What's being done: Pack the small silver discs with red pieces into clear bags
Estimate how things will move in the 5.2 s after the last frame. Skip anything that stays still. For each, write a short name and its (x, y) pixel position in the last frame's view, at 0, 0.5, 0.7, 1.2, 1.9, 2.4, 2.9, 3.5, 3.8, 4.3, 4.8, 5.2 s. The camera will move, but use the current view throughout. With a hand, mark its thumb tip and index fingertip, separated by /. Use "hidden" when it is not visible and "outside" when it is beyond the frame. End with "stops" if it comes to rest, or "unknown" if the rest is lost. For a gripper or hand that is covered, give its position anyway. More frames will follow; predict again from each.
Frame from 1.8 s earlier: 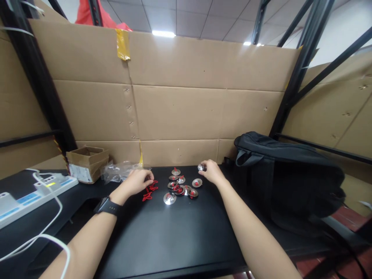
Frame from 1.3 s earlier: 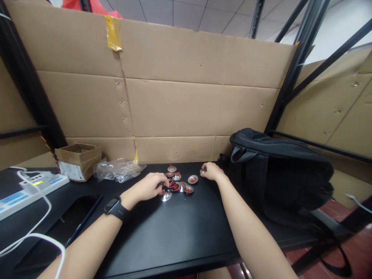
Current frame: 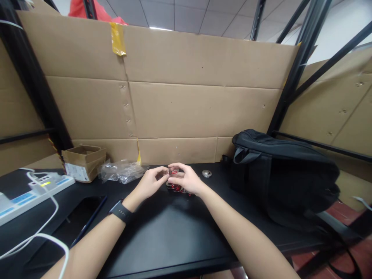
small silver disc: (173, 172) (175, 170) (173, 172) (203, 168) hidden hidden hidden hidden hidden hidden hidden hidden
small silver disc: hidden hidden hidden (171, 184) (171, 185) (177, 175) (199, 165) (206, 173) hidden hidden hidden hidden
small silver disc: hidden hidden hidden hidden hidden hidden (172, 176) (172, 178) (172, 179) (177, 177) (205, 170) hidden
left hand: (171, 175)/(172, 174) (169, 174)/(170, 176) (170, 174)/(172, 173) (154, 181)/(155, 183) (170, 182)/(169, 186) (171, 174)/(172, 176) (155, 180)/(154, 182) (174, 188)/(174, 190) (172, 182)/(171, 184) (171, 176)/(173, 178) (156, 182)/(157, 183) (177, 189)/(178, 192)
right hand: (169, 181)/(169, 168) (171, 180)/(172, 167) (170, 182)/(170, 169) (202, 172)/(201, 166) (201, 170)/(200, 166) (170, 186)/(167, 172) (194, 172)/(194, 165) (204, 175)/(204, 173) (197, 174)/(196, 167) (168, 186)/(167, 174) (202, 174)/(203, 169) (201, 174)/(201, 169)

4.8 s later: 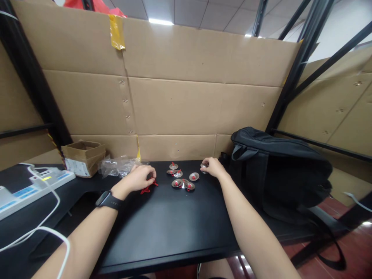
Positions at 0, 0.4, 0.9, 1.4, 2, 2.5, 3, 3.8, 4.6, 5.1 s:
small silver disc: (177, 184) (177, 184) (176, 179) (178, 167) hidden hidden hidden hidden hidden hidden
small silver disc: (184, 184) (184, 184) (184, 184) (184, 184) (184, 184) (170, 173) (171, 169) (210, 165) hidden hidden
left hand: (156, 178)/(156, 178) (176, 184)/(177, 187) (175, 179)/(174, 182) (164, 170)/(164, 172) (163, 179)/(164, 180) (170, 176)/(172, 175) (168, 171)/(170, 171) (154, 176)/(154, 178) (167, 180)/(171, 176) (168, 179)/(172, 175)
right hand: (201, 170)/(202, 165) (200, 170)/(200, 165) (181, 174)/(179, 166) (177, 173)/(174, 162) (196, 172)/(196, 167) (173, 170)/(171, 171) (171, 169)/(171, 164) (206, 170)/(207, 165) (211, 175)/(208, 167) (206, 171)/(205, 165)

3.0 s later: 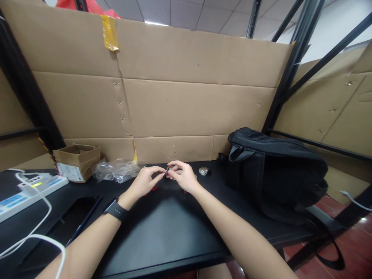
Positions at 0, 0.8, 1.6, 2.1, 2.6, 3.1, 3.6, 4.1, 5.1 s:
small silver disc: (168, 171) (207, 166) hidden hidden hidden hidden hidden hidden hidden
small silver disc: (168, 175) (168, 175) (167, 175) (168, 175) (165, 166) (165, 168) (164, 167) (164, 168) (176, 175)
left hand: (164, 174)/(167, 173) (150, 179)/(151, 181) (164, 183)/(168, 179) (165, 182)/(170, 177) (162, 174)/(167, 169) (162, 175)/(167, 171) (161, 176)/(167, 171) (161, 176)/(166, 171) (166, 177)/(171, 171)
right hand: (167, 172)/(167, 167) (204, 171)/(205, 167) (209, 177)/(206, 168) (203, 172)/(203, 167) (203, 171)/(202, 169) (202, 174)/(202, 169) (197, 171)/(198, 168) (200, 171)/(200, 166) (170, 184)/(166, 168)

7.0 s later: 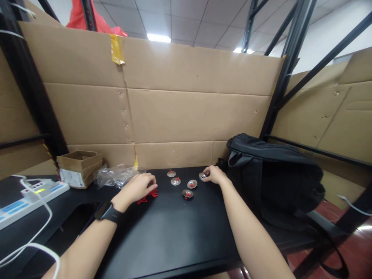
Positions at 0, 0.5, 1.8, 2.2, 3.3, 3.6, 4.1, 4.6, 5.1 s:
small silver disc: (176, 181) (176, 181) (175, 176) (202, 173) hidden hidden hidden hidden hidden
small silver disc: (171, 174) (171, 174) (171, 174) (171, 174) (167, 174) (166, 172) (171, 174) (172, 175) (202, 175)
left hand: (157, 186)/(155, 187) (164, 188)/(165, 189) (160, 180)/(160, 182) (149, 186)/(149, 188) (151, 181)/(154, 185) (160, 181)/(164, 179) (168, 179)/(170, 179) (166, 177)/(166, 179) (152, 186)/(154, 187)
right hand: (204, 181)/(203, 174) (190, 174)/(186, 170) (174, 181)/(173, 174) (201, 175)/(200, 172) (173, 172)/(168, 174) (170, 171)/(170, 171) (169, 180)/(170, 172) (170, 184)/(171, 171) (202, 176)/(203, 173)

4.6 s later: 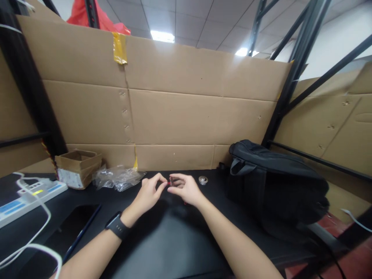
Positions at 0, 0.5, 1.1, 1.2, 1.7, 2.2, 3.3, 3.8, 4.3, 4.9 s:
small silver disc: (173, 181) (203, 179) (202, 180) (203, 180) hidden hidden hidden hidden hidden hidden
small silver disc: (192, 188) (192, 188) (192, 188) (192, 188) (192, 187) (186, 181) (199, 172) (203, 180) hidden hidden
small silver disc: (187, 199) (187, 199) (187, 199) (187, 199) (187, 199) (187, 199) (187, 199) (187, 199) (187, 199) (170, 185)
left hand: (166, 182)/(166, 184) (151, 190)/(153, 191) (154, 188)/(154, 190) (154, 188)/(154, 190) (155, 189)/(155, 191) (169, 191)/(173, 191) (155, 181)/(155, 181) (151, 187)/(152, 189) (153, 187)/(153, 189) (165, 186)/(168, 186)
right hand: (169, 189)/(171, 175) (202, 181)/(204, 177) (205, 183)/(199, 179) (205, 183)/(199, 179) (194, 192)/(190, 183) (186, 188)/(181, 177) (194, 179)/(195, 171) (202, 179)/(201, 179) (194, 187)/(192, 179) (173, 183)/(173, 184)

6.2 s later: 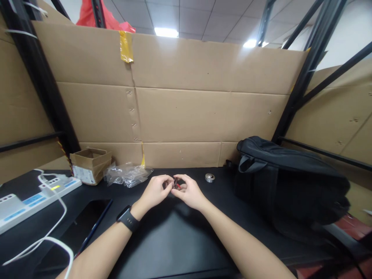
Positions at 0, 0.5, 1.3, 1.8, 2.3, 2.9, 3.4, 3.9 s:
small silver disc: (176, 184) (200, 169) (210, 176) hidden hidden hidden hidden hidden
bunch of small red pieces: (155, 194) (155, 194) (155, 192) (155, 192) (158, 191) (159, 189) stops
left hand: (173, 183)/(175, 184) (160, 181)/(159, 185) (147, 201)/(162, 182) (153, 197)/(162, 186) (160, 190)/(165, 181) (162, 191)/(167, 184) (162, 191)/(168, 186) (163, 189)/(169, 182)
right hand: (172, 192)/(173, 178) (198, 176)/(197, 166) (209, 180)/(206, 174) (209, 181)/(206, 175) (209, 181)/(207, 174) (209, 178)/(208, 175) stops

